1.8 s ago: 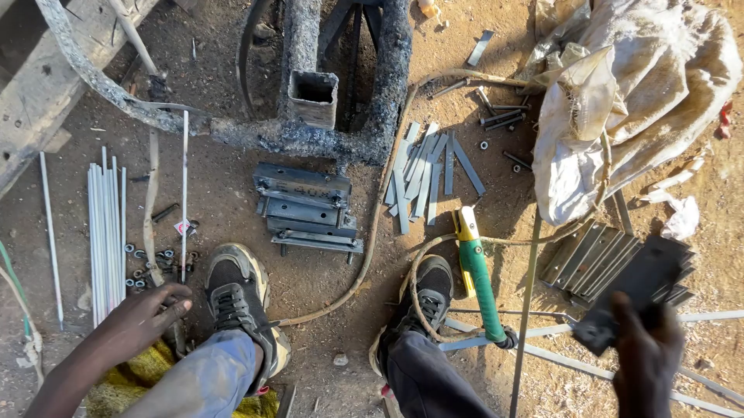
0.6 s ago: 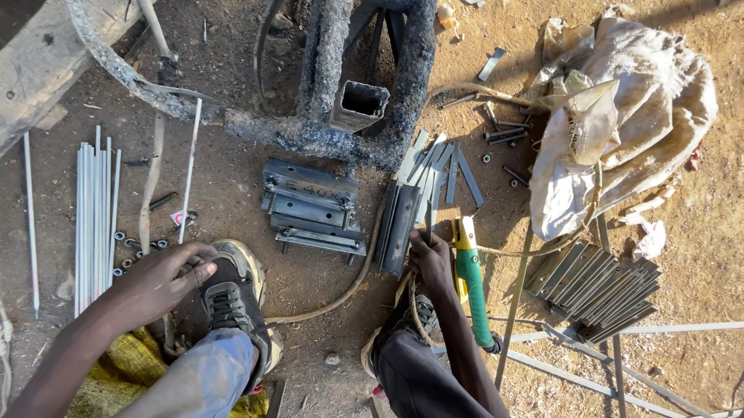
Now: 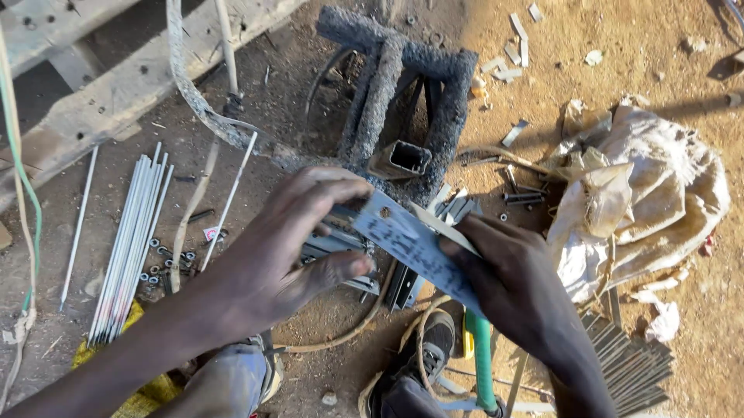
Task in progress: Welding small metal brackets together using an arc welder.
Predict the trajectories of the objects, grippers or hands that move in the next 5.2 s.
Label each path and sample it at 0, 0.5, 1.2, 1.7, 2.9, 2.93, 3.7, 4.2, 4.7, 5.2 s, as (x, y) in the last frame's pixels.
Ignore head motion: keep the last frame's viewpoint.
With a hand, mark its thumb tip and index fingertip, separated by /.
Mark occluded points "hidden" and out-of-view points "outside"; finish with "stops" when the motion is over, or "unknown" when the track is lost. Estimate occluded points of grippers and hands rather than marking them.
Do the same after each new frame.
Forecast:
drilled steel bracket plate with printed lettering: (418, 248) (385, 155) (362, 151) (362, 151) (419, 153) (417, 152) (384, 154) (385, 149) (403, 160) (414, 165)
thin flat metal strip: (442, 229) (409, 66) hidden hidden (553, 165) (541, 169) (553, 183) (384, 139) (404, 157) (413, 157)
small steel bolt: hidden hidden hidden hidden (492, 167) (487, 166) (459, 174) (467, 171) (476, 168) hidden
left hand: (363, 267)/(363, 193) (324, 128)/(330, 143) (143, 306)/(147, 283) (159, 283)/(137, 271) (337, 147)/(352, 141) (337, 148)/(352, 142) (335, 129)/(316, 117) (359, 161)/(360, 109) (356, 159)/(358, 133) (351, 156)/(357, 128)
right hand: (443, 247)/(465, 256) (417, 97)/(432, 101) (364, 347)/(355, 340) (206, 251)/(205, 247) (514, 179)/(515, 168) (508, 179)/(511, 167) (547, 211)/(554, 173) (419, 175)/(390, 116) (464, 192)/(485, 138) (465, 189)/(472, 169)

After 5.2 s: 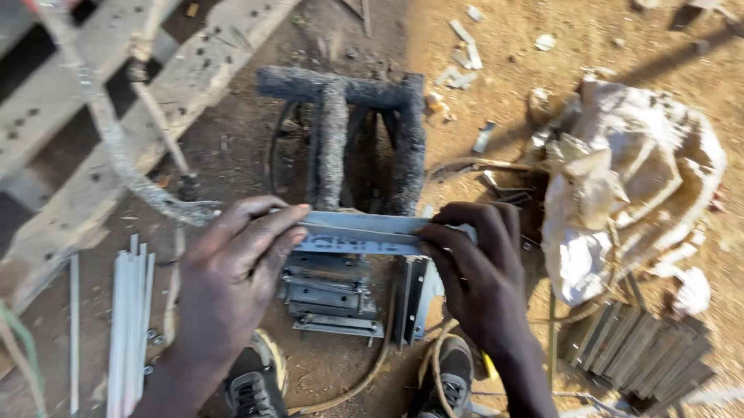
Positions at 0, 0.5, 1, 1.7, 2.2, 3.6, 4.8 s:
drilled steel bracket plate with printed lettering: (366, 235) (355, 235) (349, 237) (360, 238) (353, 241) (371, 252) (367, 248)
thin flat metal strip: (363, 228) (356, 227) (349, 227) (361, 229) (352, 228) (370, 244) (368, 241)
yellow and green electrode holder: (488, 366) (488, 366) (488, 366) (488, 366) (488, 366) (495, 346) (437, 295)
left hand: (301, 238)/(301, 211) (295, 236)/(289, 219) (295, 237)/(289, 212) (300, 239)/(298, 213) (302, 244)/(300, 220) (304, 256)/(300, 226) (300, 251)/(296, 222)
right hand: (424, 247)/(424, 229) (421, 240)/(430, 248) (420, 247)/(426, 238) (420, 252)/(430, 229) (403, 249)/(408, 221) (486, 369)/(515, 352) (425, 303)/(458, 260)

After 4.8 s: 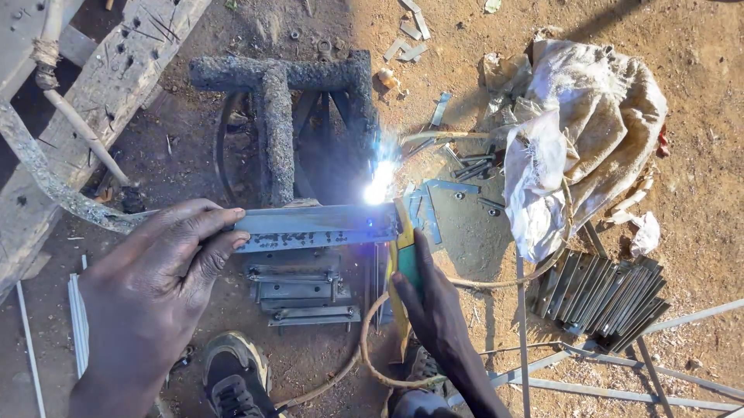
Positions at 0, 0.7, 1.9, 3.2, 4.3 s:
yellow and green electrode holder: (406, 267) (470, 315) (465, 305) (446, 311) (438, 309)
right hand: (396, 277)/(425, 230) (481, 344)/(506, 271) (471, 332)/(506, 268) (449, 337)/(484, 267) (438, 330)/(470, 262)

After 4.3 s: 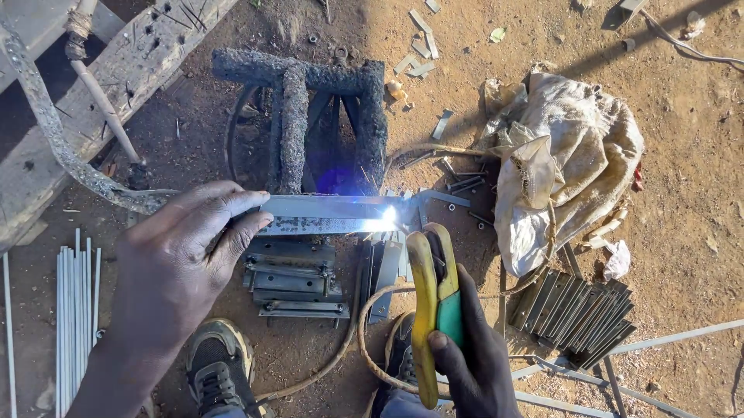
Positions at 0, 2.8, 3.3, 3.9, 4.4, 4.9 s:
drilled steel bracket plate with printed lettering: (331, 216) (321, 203) (316, 201) (325, 201) (315, 207) (299, 209)
thin flat metal strip: (329, 208) (324, 197) (320, 195) (329, 197) (319, 202) (303, 205)
yellow and green electrode holder: (437, 309) (532, 219) (419, 279) (413, 285) (410, 285) (398, 279)
small steel bolt: hidden (372, 206) (381, 202) (388, 202) (373, 208) (355, 210)
small steel bolt: hidden (275, 191) (262, 193) (272, 191) (265, 196) (249, 199)
left hand: (265, 222)/(259, 194) (304, 262)/(306, 207) (293, 260)/(301, 202) (295, 256)/(304, 198) (293, 270)/(298, 202) (289, 272)/(289, 205)
right hand: (437, 327)/(467, 268) (563, 268)/(541, 267) (428, 230)/(402, 245) (420, 233)/(407, 229) (419, 229)/(404, 247) (390, 235)/(415, 209)

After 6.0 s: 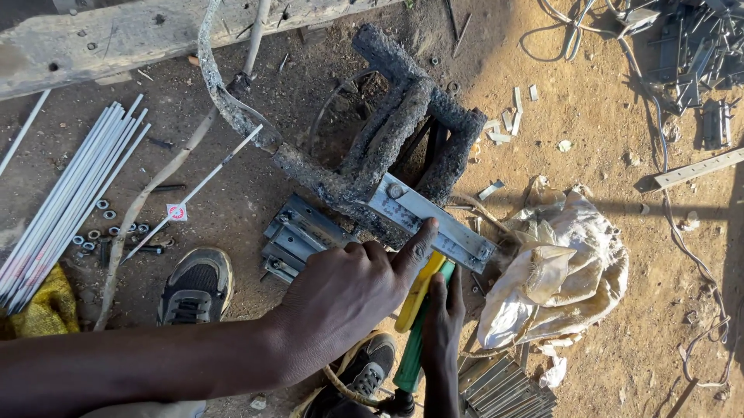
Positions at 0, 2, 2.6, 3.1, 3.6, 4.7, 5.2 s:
drilled steel bracket plate with printed lettering: (432, 223) (461, 220) (455, 221) (450, 222) hidden (464, 211) (461, 215)
yellow and green electrode holder: (421, 313) (494, 288) (492, 284) (487, 294) (480, 286) (489, 288) (491, 283)
small steel bolt: (395, 190) (415, 206) (414, 207) (414, 208) hidden (417, 207) (418, 208)
left hand: (380, 274)/(422, 217) (410, 292)/(422, 256) (390, 300)/(390, 292) (394, 294)/(402, 255) (395, 284)/(418, 242) (405, 295)/(395, 274) (395, 272)/(425, 236)
right hand: (440, 275)/(454, 258) (505, 302)/(522, 241) (496, 301)/(519, 242) (497, 309)/(520, 245) (493, 306)/(509, 247) (490, 317)/(501, 251) (486, 306)/(506, 255)

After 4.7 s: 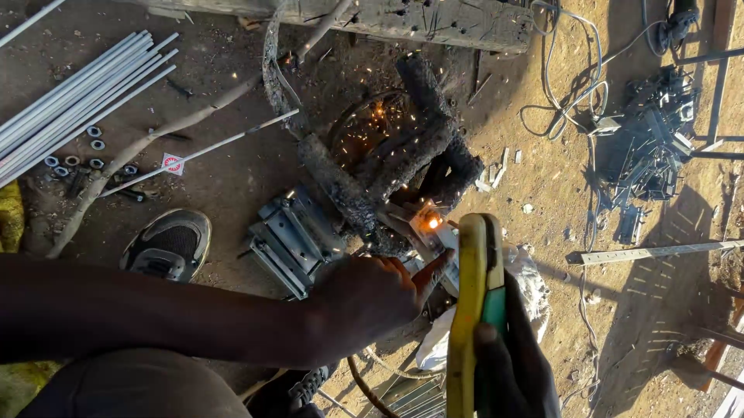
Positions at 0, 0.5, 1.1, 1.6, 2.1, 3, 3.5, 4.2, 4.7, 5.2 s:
drilled steel bracket plate with printed lettering: (439, 242) (436, 244) (432, 246) (416, 236) (346, 232) stops
thin flat metal strip: hidden hidden (445, 243) (468, 258) (494, 275) hidden hidden hidden hidden hidden
yellow and green electrode holder: (479, 308) (479, 305) (480, 310) (463, 311) (522, 409) hidden hidden hidden (384, 388) (384, 388)
small steel bolt: (430, 221) (430, 222) (431, 224) (428, 221) (469, 242) hidden hidden hidden hidden hidden
plain drilled steel bracket plate: hidden hidden hidden hidden hidden hidden hidden (353, 285) (356, 300) (416, 314)
left hand: (399, 297)/(393, 275) (401, 271)/(443, 246) (390, 292)/(407, 265) (374, 294)/(391, 266) (418, 290)/(458, 270) (398, 280)/(398, 269) (230, 240)/(243, 215) outside (77, 191)/(76, 167) (99, 191)/(118, 173)
right hand: (480, 332)/(493, 280) (476, 322)/(492, 285) (474, 324)/(499, 281) (473, 325)/(491, 280) (529, 412)/(541, 393) unknown

